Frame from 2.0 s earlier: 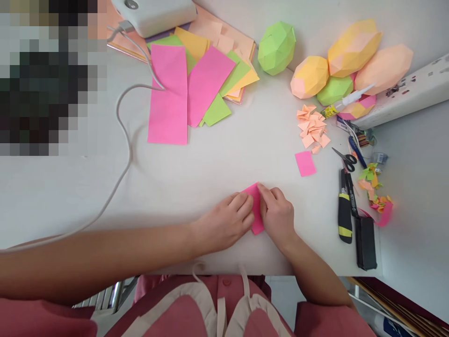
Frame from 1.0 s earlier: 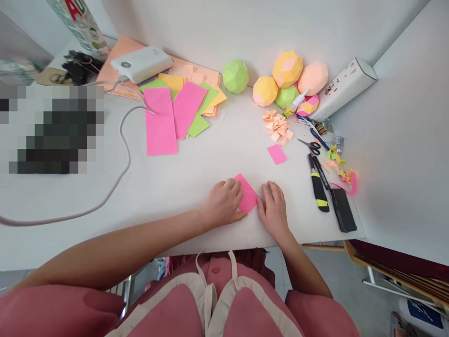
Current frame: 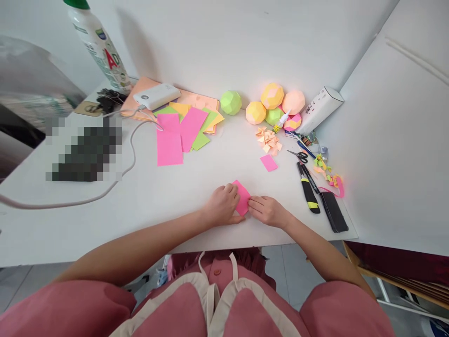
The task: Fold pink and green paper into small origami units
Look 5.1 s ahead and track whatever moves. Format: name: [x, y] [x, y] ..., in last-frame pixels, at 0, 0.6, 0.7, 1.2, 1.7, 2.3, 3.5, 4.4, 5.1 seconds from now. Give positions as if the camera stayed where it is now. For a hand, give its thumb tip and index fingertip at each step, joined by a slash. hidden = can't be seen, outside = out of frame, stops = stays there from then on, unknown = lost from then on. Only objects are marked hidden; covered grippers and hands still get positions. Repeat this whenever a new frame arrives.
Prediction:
pink paper folded into a small square: [240, 198] [237, 199] [235, 200] [230, 198] [230, 200] [241, 202] [230, 196] [241, 191] [236, 202]
left hand: [244, 215]/[233, 202] [244, 185]/[240, 190] [242, 183]/[238, 188] [235, 178]/[229, 184] [235, 182]/[228, 185] [233, 185]/[228, 187] [235, 185]/[241, 187] [235, 187]/[235, 187] [238, 183]/[234, 186]
right hand: [251, 209]/[249, 212] [248, 188]/[246, 191] [244, 186]/[242, 189] [245, 183]/[244, 183] [247, 187]/[249, 189] [241, 187]/[245, 190] [242, 185]/[242, 184] [254, 197]/[254, 199] [247, 203]/[243, 201]

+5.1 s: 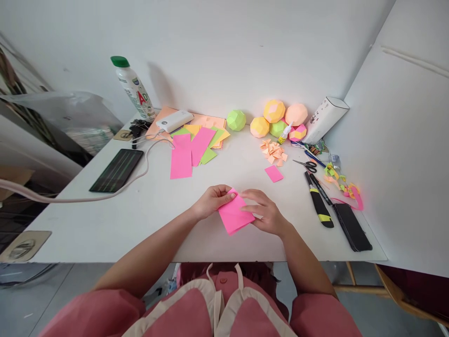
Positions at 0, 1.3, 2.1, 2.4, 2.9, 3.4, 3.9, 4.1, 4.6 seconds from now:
pink paper folded into a small square: [236, 213] [231, 207] stops
left hand: [237, 193]/[235, 196] [226, 213]/[222, 224] [225, 219]/[224, 221] [226, 222]/[226, 217] [226, 222]/[226, 216] [224, 227]/[229, 217] [226, 226]/[230, 213] [229, 226]/[230, 213] [229, 231]/[229, 212]
right hand: [246, 214]/[242, 211] [239, 205]/[239, 209] [235, 201]/[235, 208] [235, 201]/[234, 206] [236, 201]/[233, 205] [238, 204]/[234, 202] [238, 203]/[234, 202] [238, 203]/[235, 205] [239, 205]/[236, 207]

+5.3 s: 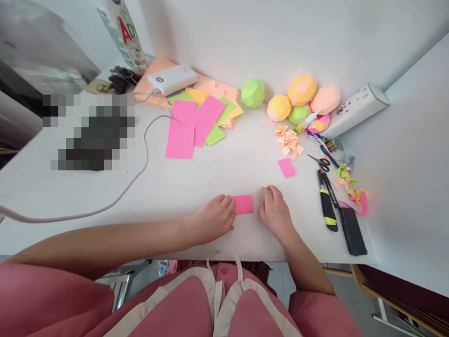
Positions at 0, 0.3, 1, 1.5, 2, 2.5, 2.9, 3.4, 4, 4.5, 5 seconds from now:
pink paper folded into a small square: [242, 204] [240, 203] [247, 204] [241, 209] [243, 204] [247, 209] [250, 200] [248, 194] [250, 193] [251, 193] [287, 167]
left hand: [232, 225]/[228, 213] [237, 213]/[230, 207] [251, 202]/[245, 209] [248, 208]/[242, 214] [246, 202]/[238, 207] [244, 204]/[240, 207] [255, 209]/[248, 203] [253, 208]/[245, 207] [248, 211]/[245, 208] [243, 204]/[240, 205] [191, 157]/[186, 152]
right hand: [263, 202]/[258, 191] [248, 212]/[245, 214] [255, 201]/[251, 203] [251, 207]/[248, 210] [257, 203]/[256, 200] [257, 208]/[258, 212] [261, 200]/[262, 201] [248, 207]/[249, 200] [258, 207]/[260, 196] [264, 197]/[258, 194] [288, 183]/[279, 177]

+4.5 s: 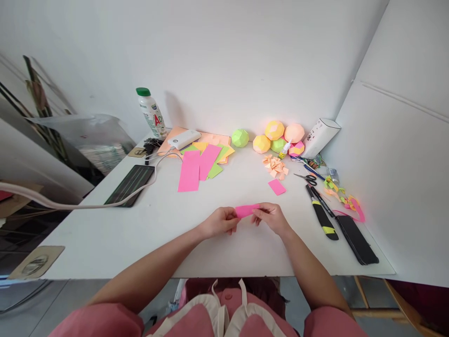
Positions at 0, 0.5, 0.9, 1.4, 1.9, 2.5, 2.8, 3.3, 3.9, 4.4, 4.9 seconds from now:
pink paper folded into a small square: [247, 211] [275, 186] stops
pink rectangular paper sheet: [189, 171] [189, 171] [189, 171] [188, 170] [239, 215] [239, 214] [242, 212] [241, 213] [237, 210] stops
left hand: [239, 218]/[237, 220] [195, 189]/[192, 186] [191, 191]/[190, 192] [184, 188]/[189, 182] [235, 228]/[243, 220] [236, 223]/[227, 203] [239, 231]/[241, 213] [237, 233]/[243, 232] [236, 231]/[241, 224] [236, 232]/[240, 224] [236, 237]/[241, 228]
right hand: [254, 209]/[250, 209] [277, 198]/[269, 194] [266, 202]/[258, 202] [263, 202]/[256, 202] [247, 220]/[243, 208] [249, 214]/[246, 216] [252, 212]/[248, 206] [249, 213]/[247, 202] [245, 211]/[246, 215] [244, 211]/[246, 217] [245, 215]/[247, 221]

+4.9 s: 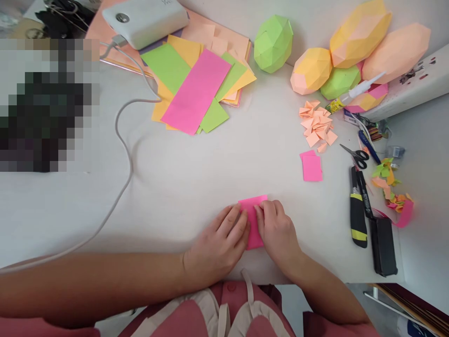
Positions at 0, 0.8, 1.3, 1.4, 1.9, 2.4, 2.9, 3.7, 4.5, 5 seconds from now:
left hand: [241, 239]/[249, 225] [243, 235]/[250, 226] [243, 233]/[249, 224] [243, 235]/[251, 222] [237, 279]/[255, 232] [231, 289]/[256, 248] [233, 280]/[255, 249] [232, 269]/[255, 251] [245, 256]/[246, 239] [255, 239]/[249, 237]
right hand: [259, 208]/[260, 213] [266, 216]/[261, 202] [269, 215]/[260, 199] [270, 215]/[260, 199] [268, 216]/[261, 200] [266, 216]/[261, 198] [275, 230]/[277, 209] [260, 242]/[262, 200] [267, 242]/[262, 243] [265, 246]/[258, 242]

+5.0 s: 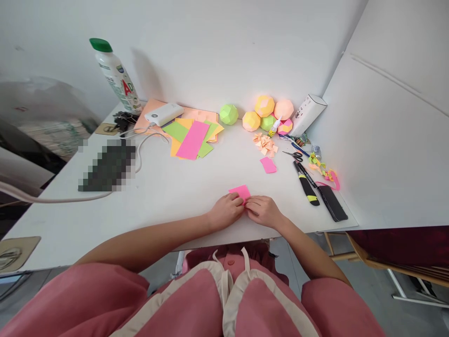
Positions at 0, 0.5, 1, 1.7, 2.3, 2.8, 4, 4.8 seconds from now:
pink rectangular paper sheet: [240, 196] [247, 200] [241, 196] [232, 181] [244, 204] [243, 198] [231, 196] [237, 196]
left hand: [243, 208]/[240, 213] [241, 198]/[240, 208] [220, 179]/[221, 187] [227, 184]/[228, 187] [231, 205]/[236, 206] [233, 208]/[233, 211] [228, 181]/[224, 187] [228, 201]/[232, 203]
right hand: [249, 208]/[245, 210] [257, 195]/[253, 190] [243, 179]/[245, 184] [234, 194]/[232, 186] [253, 211]/[246, 214] [250, 196]/[247, 200] [251, 192]/[245, 189] [246, 202]/[242, 205]

